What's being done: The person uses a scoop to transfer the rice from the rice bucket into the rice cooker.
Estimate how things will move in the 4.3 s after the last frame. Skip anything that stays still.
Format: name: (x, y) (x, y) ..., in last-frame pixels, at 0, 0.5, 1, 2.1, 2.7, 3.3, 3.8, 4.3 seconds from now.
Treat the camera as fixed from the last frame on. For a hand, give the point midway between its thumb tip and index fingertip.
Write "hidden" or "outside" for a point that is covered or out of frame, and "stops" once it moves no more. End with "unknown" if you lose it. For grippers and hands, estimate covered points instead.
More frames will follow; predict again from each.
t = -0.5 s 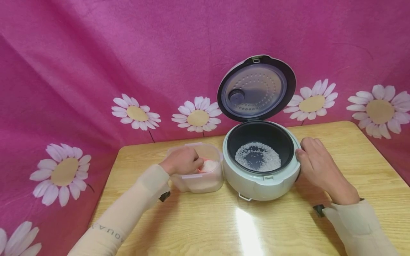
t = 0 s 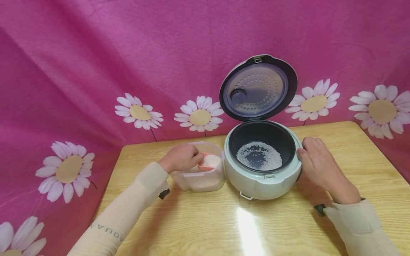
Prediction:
pink plastic scoop: (208, 162) (207, 159) (204, 156) (211, 146) (224, 144) (235, 143) (238, 142) (240, 142)
left hand: (201, 159) (199, 156) (196, 154) (198, 145) (211, 142) (222, 141) (225, 138) (225, 137)

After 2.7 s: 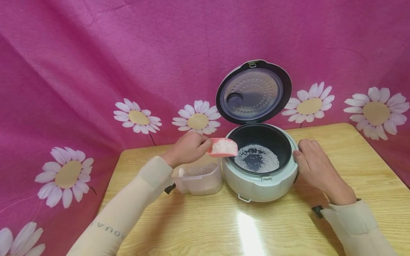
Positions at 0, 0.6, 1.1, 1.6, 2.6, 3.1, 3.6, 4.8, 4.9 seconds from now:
pink plastic scoop: (222, 147) (232, 145) (235, 144) (237, 145) (238, 133) (236, 133) (221, 134) (197, 143) (196, 143)
left hand: (208, 145) (219, 143) (222, 141) (223, 139) (224, 129) (222, 129) (207, 131) (185, 141) (184, 143)

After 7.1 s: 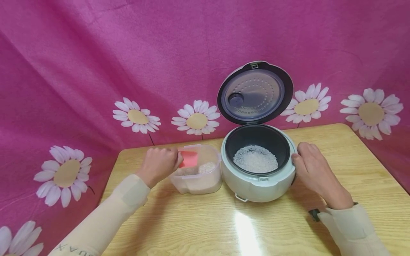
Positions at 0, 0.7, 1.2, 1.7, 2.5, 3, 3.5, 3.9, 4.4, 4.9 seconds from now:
pink plastic scoop: (188, 159) (188, 164) (188, 166) (188, 167) (188, 172) (192, 171) (193, 171) (195, 170) (197, 170) (200, 168)
left hand: (178, 157) (183, 162) (184, 162) (184, 162) (186, 161) (190, 166) (192, 167) (192, 167) (194, 166) (196, 166)

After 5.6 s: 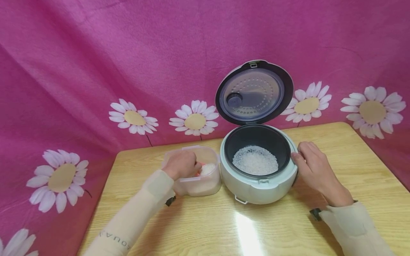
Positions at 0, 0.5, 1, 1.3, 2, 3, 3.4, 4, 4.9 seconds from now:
pink plastic scoop: (202, 169) (202, 170) (202, 170) (203, 170) (205, 169) (204, 167) (204, 166) (200, 160) (198, 145)
left hand: (197, 166) (199, 168) (199, 168) (200, 168) (199, 167) (196, 164) (194, 163) (189, 160) (183, 148)

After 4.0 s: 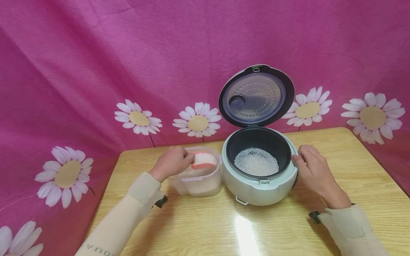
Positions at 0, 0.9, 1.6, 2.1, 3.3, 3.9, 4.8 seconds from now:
pink plastic scoop: (202, 161) (200, 146) (221, 138) (233, 141) (237, 139) (236, 137) (217, 138)
left hand: (191, 160) (186, 148) (206, 140) (218, 141) (224, 136) (223, 135) (204, 135)

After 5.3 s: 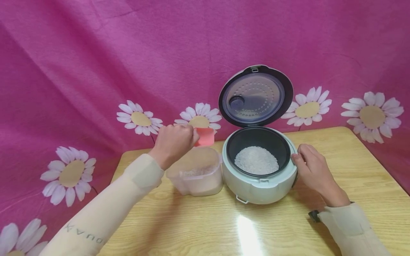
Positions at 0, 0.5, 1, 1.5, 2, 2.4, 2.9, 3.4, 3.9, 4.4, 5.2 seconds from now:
pink plastic scoop: (204, 137) (195, 144) (195, 152) (193, 161) (191, 167) (190, 171) (193, 173) (196, 173) (200, 171) (204, 170) (207, 171)
left hand: (191, 136) (184, 143) (184, 151) (186, 161) (186, 162) (189, 162) (191, 168) (194, 170) (197, 169) (201, 166) (204, 169)

